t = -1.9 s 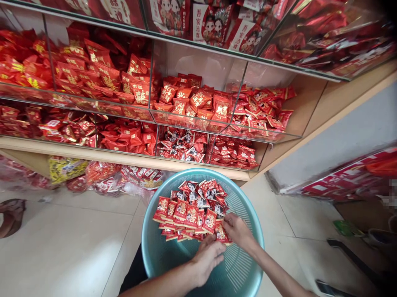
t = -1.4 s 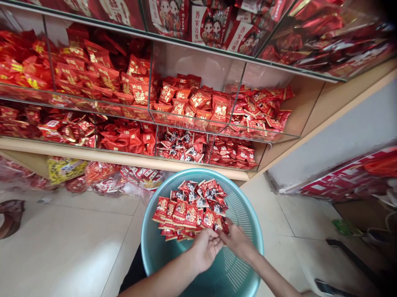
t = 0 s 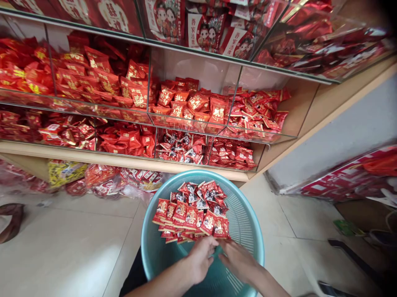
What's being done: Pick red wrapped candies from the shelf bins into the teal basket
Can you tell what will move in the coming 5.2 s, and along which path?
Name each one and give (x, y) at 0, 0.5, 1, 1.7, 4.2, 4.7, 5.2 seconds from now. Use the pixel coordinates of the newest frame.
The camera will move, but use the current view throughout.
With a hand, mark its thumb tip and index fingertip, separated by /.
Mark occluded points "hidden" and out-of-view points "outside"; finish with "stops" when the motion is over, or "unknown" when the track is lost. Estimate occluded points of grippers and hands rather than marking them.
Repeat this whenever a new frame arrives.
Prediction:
red wrapped candy with gold edges: hidden hidden hidden hidden hidden (265, 117) (239, 137)
left hand: (217, 244)/(218, 242) (221, 248)/(217, 245) (222, 248)/(221, 245) (220, 254)/(225, 248) unknown
right hand: (223, 256)/(214, 243) (223, 256)/(216, 245) (222, 257)/(216, 249) (222, 258)/(215, 252) (250, 123)/(245, 121) (256, 121)/(258, 124) (251, 128)/(244, 132)

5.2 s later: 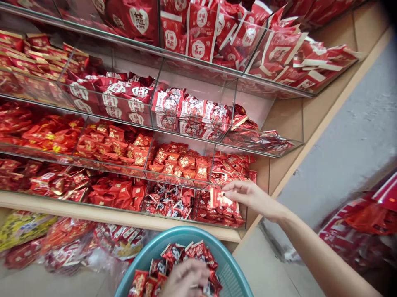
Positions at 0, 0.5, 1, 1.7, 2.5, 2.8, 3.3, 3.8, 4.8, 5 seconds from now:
red wrapped candy with gold edges: (219, 198) (184, 247) (185, 256) (173, 253) (176, 254) (177, 253) (176, 256) hidden hidden hidden
red wrapped candy with gold edges: hidden hidden hidden hidden (231, 169) (218, 202) (186, 247) (186, 253) stops
left hand: (198, 257)/(204, 257) (177, 234)/(184, 225) (175, 236)/(189, 238) (159, 232)/(178, 232) (164, 232)/(181, 232) (165, 230)/(182, 230) (170, 236)/(183, 227) (180, 242)/(190, 235) (188, 250)/(185, 247) (187, 250)/(185, 247)
right hand: (226, 193)/(223, 193) (189, 235)/(188, 237) (231, 175)/(219, 173) (229, 176)/(221, 176) (231, 175)/(230, 170) (214, 209)/(217, 204) (185, 249)/(184, 246) (186, 256)/(185, 245) (179, 271)/(190, 242) (184, 262)/(191, 236)

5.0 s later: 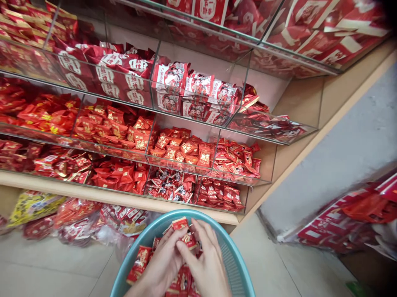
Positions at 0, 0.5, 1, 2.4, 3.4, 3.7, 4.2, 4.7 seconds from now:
red wrapped candy with gold edges: (184, 233) (181, 240) (181, 245) (179, 244) hidden hidden hidden hidden
red wrapped candy with gold edges: hidden hidden hidden (193, 231) (187, 244) (186, 246) (185, 246) (182, 245)
left hand: (188, 230)/(186, 227) (184, 232)/(184, 228) (184, 236)/(185, 234) (181, 231)/(188, 226) (185, 234)/(192, 232) (186, 235)/(191, 233) (187, 233)/(190, 235) (184, 232)/(186, 236)
right hand: (185, 240)/(192, 218) (232, 165)/(227, 160) (225, 173)/(216, 166) (198, 232)/(192, 221) (192, 243)/(180, 231) (189, 245)/(175, 227) (235, 164)/(236, 161) (232, 169)/(239, 163)

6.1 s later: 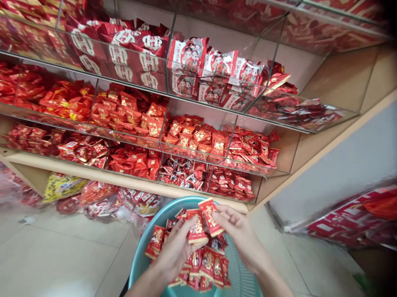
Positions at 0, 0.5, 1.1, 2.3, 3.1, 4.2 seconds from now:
red wrapped candy with gold edges: (196, 227) (208, 246) (206, 242) (212, 255) (240, 260) (230, 269)
red wrapped candy with gold edges: (212, 218) (223, 247) (234, 264) hidden hidden hidden
left hand: (196, 217)/(198, 216) (209, 233)/(212, 235) (206, 231)/(207, 233) (214, 243)/(217, 244) (213, 245)/(210, 243) (210, 243)/(208, 240)
right hand: (215, 212)/(209, 207) (226, 242)/(223, 248) (236, 262)/(233, 256) (216, 257)/(218, 243) (239, 259)/(241, 244) (237, 266)/(230, 253)

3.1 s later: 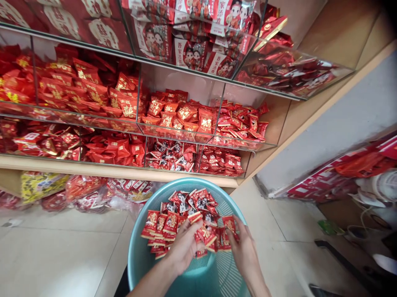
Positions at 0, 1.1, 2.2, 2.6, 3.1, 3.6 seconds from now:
red wrapped candy with gold edges: (230, 229) (222, 237) (225, 235) (219, 236) hidden hidden
left hand: (205, 221)/(202, 219) (202, 220)/(200, 217) (195, 212)/(199, 215) (203, 223)/(206, 220) (199, 221)/(201, 216) (201, 236)/(205, 228)
right hand: (229, 228)/(231, 215) (228, 233)/(222, 224) (228, 233)/(229, 222) (225, 234)/(226, 218) (224, 234)/(224, 219) (222, 232)/(223, 220)

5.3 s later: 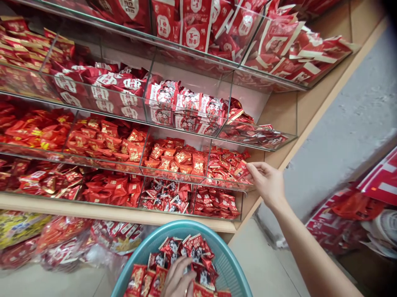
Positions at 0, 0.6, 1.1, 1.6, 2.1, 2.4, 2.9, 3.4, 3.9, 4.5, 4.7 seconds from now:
red wrapped candy with gold edges: (241, 171) (203, 225) (196, 258) (186, 254) (182, 253) (179, 249) (178, 241) hidden hidden hidden hidden
red wrapped candy with gold edges: hidden hidden hidden hidden (235, 176) (234, 173) (207, 212) (178, 239) (177, 242) (177, 244) (175, 244)
left hand: (186, 280)/(197, 279) (181, 224)/(196, 223) (192, 253)/(197, 247) (189, 245)/(188, 246) (184, 245)/(183, 245) (182, 242)/(186, 242) (173, 231)/(183, 228) (171, 230)/(183, 226) (182, 240)/(181, 233) (180, 242)/(177, 236) (178, 242)/(175, 237)
right hand: (248, 163)/(247, 166) (217, 244)/(208, 234) (209, 243)/(203, 247) (240, 174)/(239, 175) (234, 174)/(235, 172) (236, 168)/(235, 167) (215, 210)/(214, 204) (187, 251)/(188, 243) (194, 248)/(193, 240) (239, 173)/(243, 182) (234, 175)/(243, 186)

